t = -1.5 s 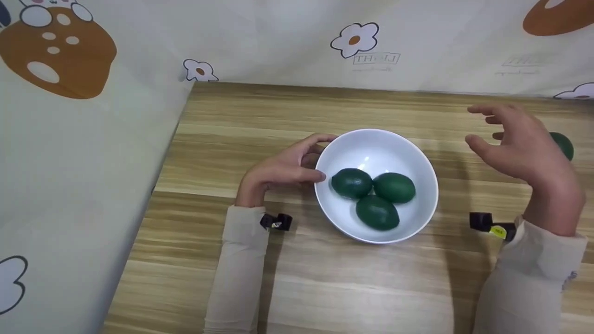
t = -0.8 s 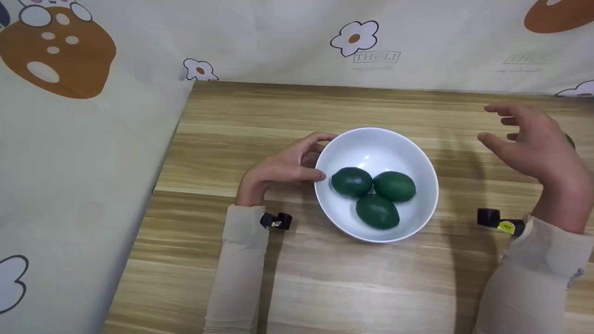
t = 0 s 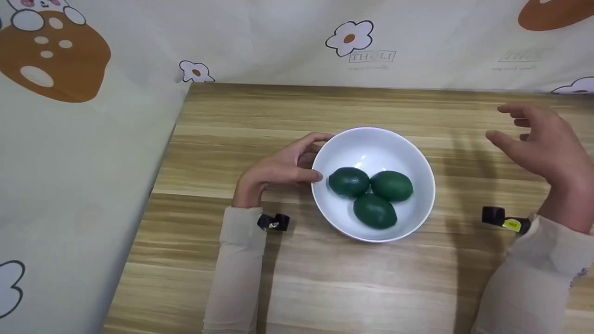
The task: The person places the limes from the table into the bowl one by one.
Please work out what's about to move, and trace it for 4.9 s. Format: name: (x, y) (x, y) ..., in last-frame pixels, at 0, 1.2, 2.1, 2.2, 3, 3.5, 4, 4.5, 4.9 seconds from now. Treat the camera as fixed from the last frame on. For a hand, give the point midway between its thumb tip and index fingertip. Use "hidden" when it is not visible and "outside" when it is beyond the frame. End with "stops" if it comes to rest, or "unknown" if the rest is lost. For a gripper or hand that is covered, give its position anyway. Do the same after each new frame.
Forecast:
right hand: (489, 122) (514, 120) (525, 120) (526, 120) (534, 121) (544, 124) (545, 130) (538, 131) (536, 130)

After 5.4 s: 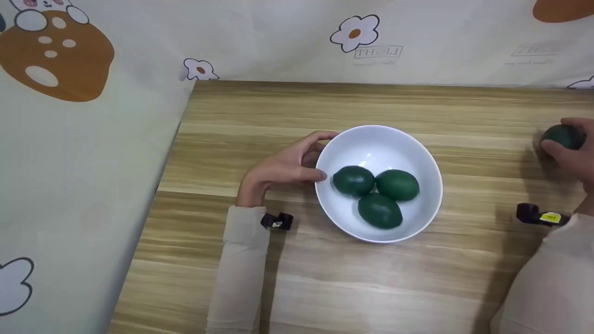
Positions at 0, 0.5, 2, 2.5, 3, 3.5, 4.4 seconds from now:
dark green lime: (562, 140) (562, 141) (564, 141) (560, 142) (560, 142) (554, 142) (547, 141)
right hand: (559, 131) (558, 131) (563, 128) (558, 127) (556, 126) (550, 126) (537, 130)

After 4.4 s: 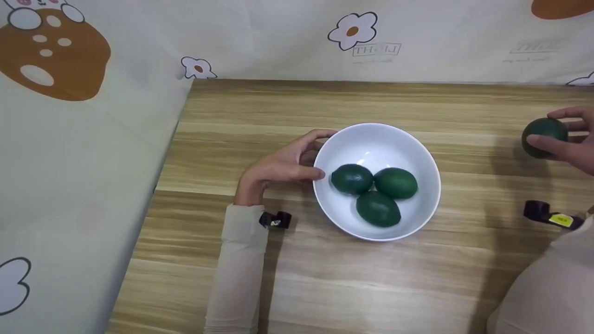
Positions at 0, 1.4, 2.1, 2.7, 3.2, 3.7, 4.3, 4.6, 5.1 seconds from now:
dark green lime: (545, 138) (533, 136) (527, 135) (519, 134) (514, 136) (504, 141) (499, 140) (493, 140) (482, 141)
right hand: (536, 127) (522, 126) (518, 124) (511, 123) (505, 127) (495, 134) (490, 132) (483, 134) (469, 136)

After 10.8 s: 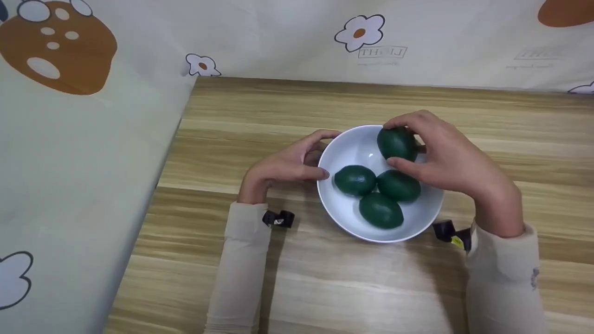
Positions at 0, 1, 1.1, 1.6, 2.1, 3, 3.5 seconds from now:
dark green lime: (397, 146) (379, 167) stops
left hand: (332, 158) (333, 159) (332, 158) (332, 159) (333, 158) (335, 148) (336, 135)
right hand: (383, 149) (383, 147) (384, 146) (390, 140) (412, 130) (417, 137) (415, 140)

